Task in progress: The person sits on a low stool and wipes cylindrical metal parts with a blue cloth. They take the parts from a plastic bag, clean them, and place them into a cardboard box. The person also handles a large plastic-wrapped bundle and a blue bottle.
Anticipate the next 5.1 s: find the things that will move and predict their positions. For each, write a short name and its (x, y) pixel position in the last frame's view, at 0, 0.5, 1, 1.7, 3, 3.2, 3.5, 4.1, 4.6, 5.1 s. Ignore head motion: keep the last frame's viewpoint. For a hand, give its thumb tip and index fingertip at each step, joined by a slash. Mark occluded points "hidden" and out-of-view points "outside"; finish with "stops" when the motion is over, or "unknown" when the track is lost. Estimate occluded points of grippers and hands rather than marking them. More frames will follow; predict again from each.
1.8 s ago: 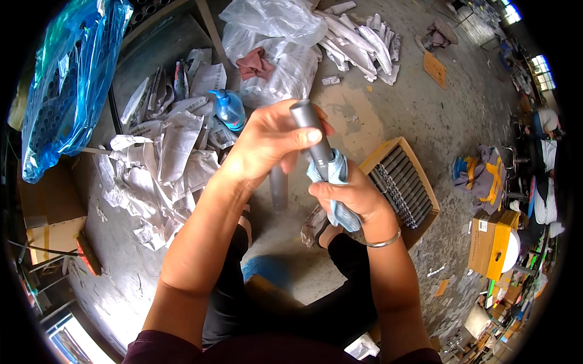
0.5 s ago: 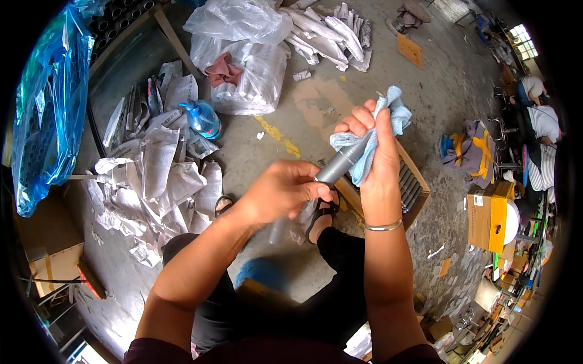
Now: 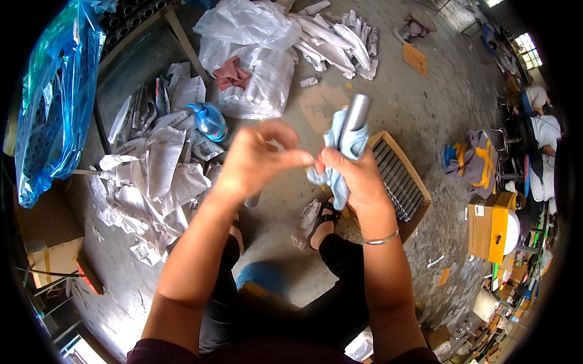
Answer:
grey metal tube: (352, 130) (288, 145) (257, 122) (289, 136) (268, 132) (270, 128) (271, 127) (294, 114) (292, 116) (297, 117)
grey metal tube: (258, 185) (257, 185) (251, 176) (240, 150) (250, 142) (251, 141) (253, 142) (271, 120) (270, 122) (278, 125)
light blue cloth: (343, 155) (306, 182) (316, 175) (310, 184) (305, 171) (311, 170) (313, 171) (319, 166) (325, 164) (324, 166)
left hand: (308, 162)/(297, 145) (279, 121)/(282, 110) (229, 92)/(248, 97) (260, 117)/(264, 117) (253, 105)/(268, 104) (245, 99)/(272, 98) (223, 91)/(274, 91) (297, 149)/(304, 114) (301, 142)/(305, 117) (310, 149)/(310, 122)
right hand: (322, 154)/(325, 146) (288, 190)/(295, 181) (300, 176)/(300, 171) (307, 185)/(293, 175) (291, 175)/(289, 156) (294, 169)/(291, 152) (301, 163)/(294, 150) (298, 164)/(301, 140) (311, 160)/(311, 136) (306, 161)/(309, 137)

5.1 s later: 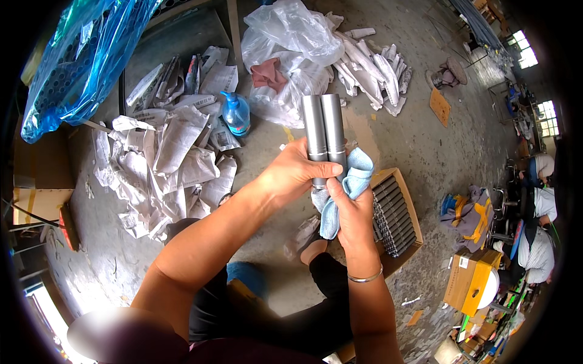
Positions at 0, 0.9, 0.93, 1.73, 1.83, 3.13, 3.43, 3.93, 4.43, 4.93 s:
grey metal tube: (334, 136) (362, 202) (366, 200) (373, 184) (375, 185) (374, 192) (368, 200) (370, 177) (353, 176) (363, 184)
grey metal tube: (315, 139) (367, 177) (370, 176) (371, 171) (371, 171) (372, 177) (367, 182) (360, 164) (353, 168) (367, 170)
light blue cloth: (346, 188) (389, 182) (392, 182) (406, 180) (408, 180) (404, 180) (398, 181) (387, 176) (402, 181) (401, 195)
left hand: (341, 170)/(344, 144) (352, 213)/(360, 199) (353, 213)/(361, 198) (347, 189)/(351, 167) (348, 196)/(354, 172) (349, 206)/(356, 182) (353, 220)/(356, 205) (347, 204)/(352, 186) (326, 192)/(330, 173) (342, 193)/(342, 157)
right hand: (332, 180)/(338, 157) (399, 164)/(386, 145) (406, 164)/(392, 144) (413, 166)/(402, 150) (414, 167)/(403, 150) (415, 167)/(400, 150) (407, 170)/(392, 151) (372, 173)/(377, 149) (393, 173)/(399, 154) (389, 187)/(395, 168)

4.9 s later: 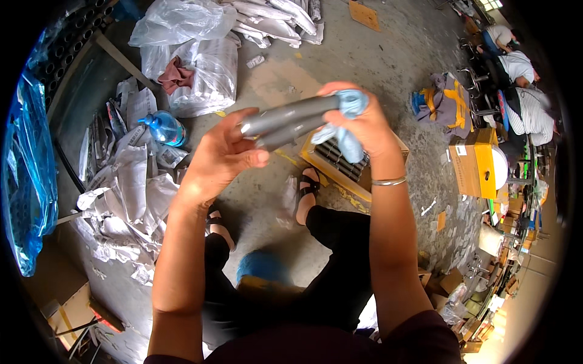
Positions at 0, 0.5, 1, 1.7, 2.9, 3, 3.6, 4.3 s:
grey metal tube: (293, 131) (372, 179) (358, 173) (338, 165) hidden hidden hidden hidden
grey metal tube: (290, 115) (372, 171) (358, 166) (340, 160) hidden hidden hidden hidden
light blue cloth: (344, 121) (391, 178) (341, 176) (353, 169) (357, 177) (361, 178) (367, 185) (364, 183)
left hand: (270, 155)/(258, 116) (276, 163)/(268, 135) (277, 171)/(268, 148) (277, 194)/(264, 166) unknown
right hand: (326, 120)/(323, 96) (383, 174)/(385, 163) (342, 170)/(342, 171) (351, 179)/(353, 160) (360, 183)/(354, 169) (363, 185)/(359, 171) (361, 188)/(365, 178) (358, 189)/(362, 182)

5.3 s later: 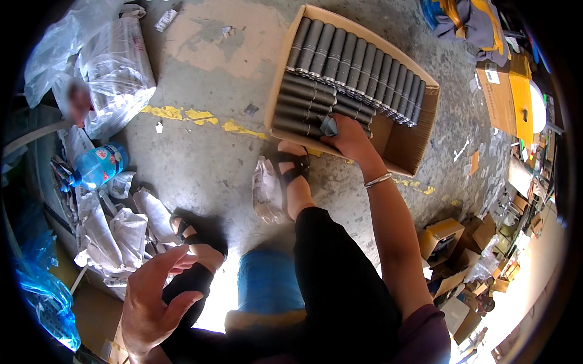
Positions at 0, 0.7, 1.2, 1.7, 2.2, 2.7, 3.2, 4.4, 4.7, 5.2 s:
light blue cloth: (329, 127) (330, 125) (325, 123) (258, 174) (256, 172) (253, 179) (250, 185) (240, 196) (229, 185) (232, 191)
reddish-brown rag: (78, 102) (78, 102) (78, 102) (73, 98) (73, 102) (89, 122) (97, 133) (127, 173) (121, 165) (135, 253)
plastic bag of wrapped parts: (116, 79) (116, 79) (116, 79) (116, 79) (121, 79) (128, 79) (159, 122) (183, 153) stops
left hand: (205, 295)/(185, 250) (215, 295)/(195, 252) (215, 278)/(202, 240) (99, 104)/(96, 105) (101, 76)/(87, 81) (99, 83)/(99, 80) (122, 160)/(123, 158) (165, 207)/(164, 206) (166, 187)/(161, 174) (154, 225)/(150, 214)
right hand: (324, 139)/(331, 122) (325, 136)/(330, 118) (312, 131)/(321, 113) (256, 182)/(253, 165) (261, 176)/(252, 162) (250, 188)/(249, 171) (247, 196)/(246, 180) (245, 201)/(236, 189) (230, 192)/(223, 179) (216, 177)/(218, 171)

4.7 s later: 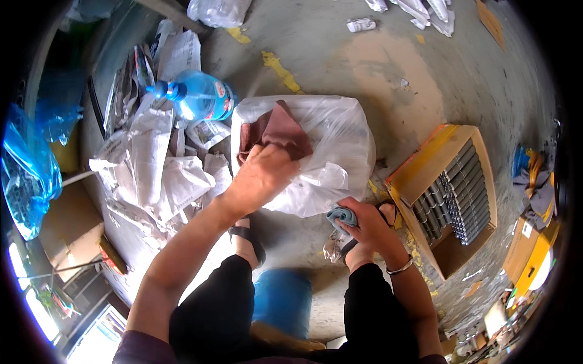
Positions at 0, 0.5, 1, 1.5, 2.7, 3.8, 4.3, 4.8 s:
light blue cloth: (342, 217) (361, 234) (341, 181) (317, 181) (336, 187) (347, 211) (407, 220) (380, 242)
reddish-brown rag: (276, 134) (207, 233) (242, 202) (245, 204) (246, 204) (222, 199) (195, 200) (194, 193)
plastic bag of wrapped parts: (310, 155) (310, 155) (303, 146) (302, 144) (295, 148) (290, 147) (294, 149) (290, 153)
left hand: (284, 180)/(294, 168) (247, 207)/(247, 193) (292, 183)/(302, 170) (295, 182)/(304, 179) (300, 183)/(304, 174) (282, 185)/(284, 176) (216, 183)/(209, 164) (212, 154)/(214, 146)
right hand: (338, 224)/(339, 209) (355, 212)/(358, 208) (332, 164)/(337, 161) (311, 175)/(304, 169) (320, 167)/(323, 160) (336, 186)/(333, 157) (389, 197)/(396, 177) (357, 213)/(374, 211)

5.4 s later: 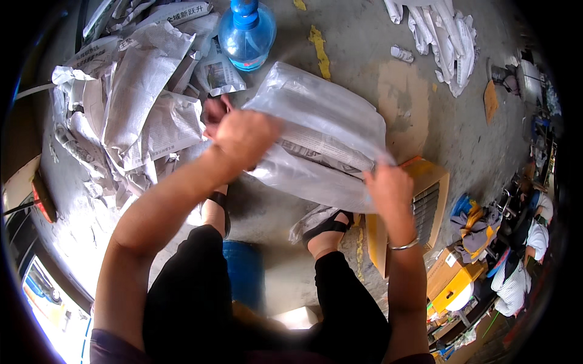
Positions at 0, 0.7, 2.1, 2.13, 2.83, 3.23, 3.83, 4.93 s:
light blue cloth: (376, 202) (383, 171) (380, 167) (383, 167) outside outside outside outside
reddish-brown rag: (217, 114) (230, 141) (232, 147) (231, 148) (211, 115) (223, 126) (207, 143) (203, 127)
plastic bag of wrapped parts: (317, 136) (312, 132) (309, 132) (311, 130) (294, 132) stops
left hand: (268, 136)/(267, 127) (263, 131)/(258, 94) (250, 134)/(254, 76) (248, 130)/(247, 74) (217, 122)/(226, 112) (225, 137)/(237, 124) (212, 147)/(218, 140) (207, 134)/(214, 127)
right hand: (372, 177)/(382, 165) (374, 148)/(370, 136) (375, 136)/(385, 122) (382, 135)/(389, 123) (254, 46)/outside (255, 87)/(260, 20) (316, 37)/(312, 30) outside

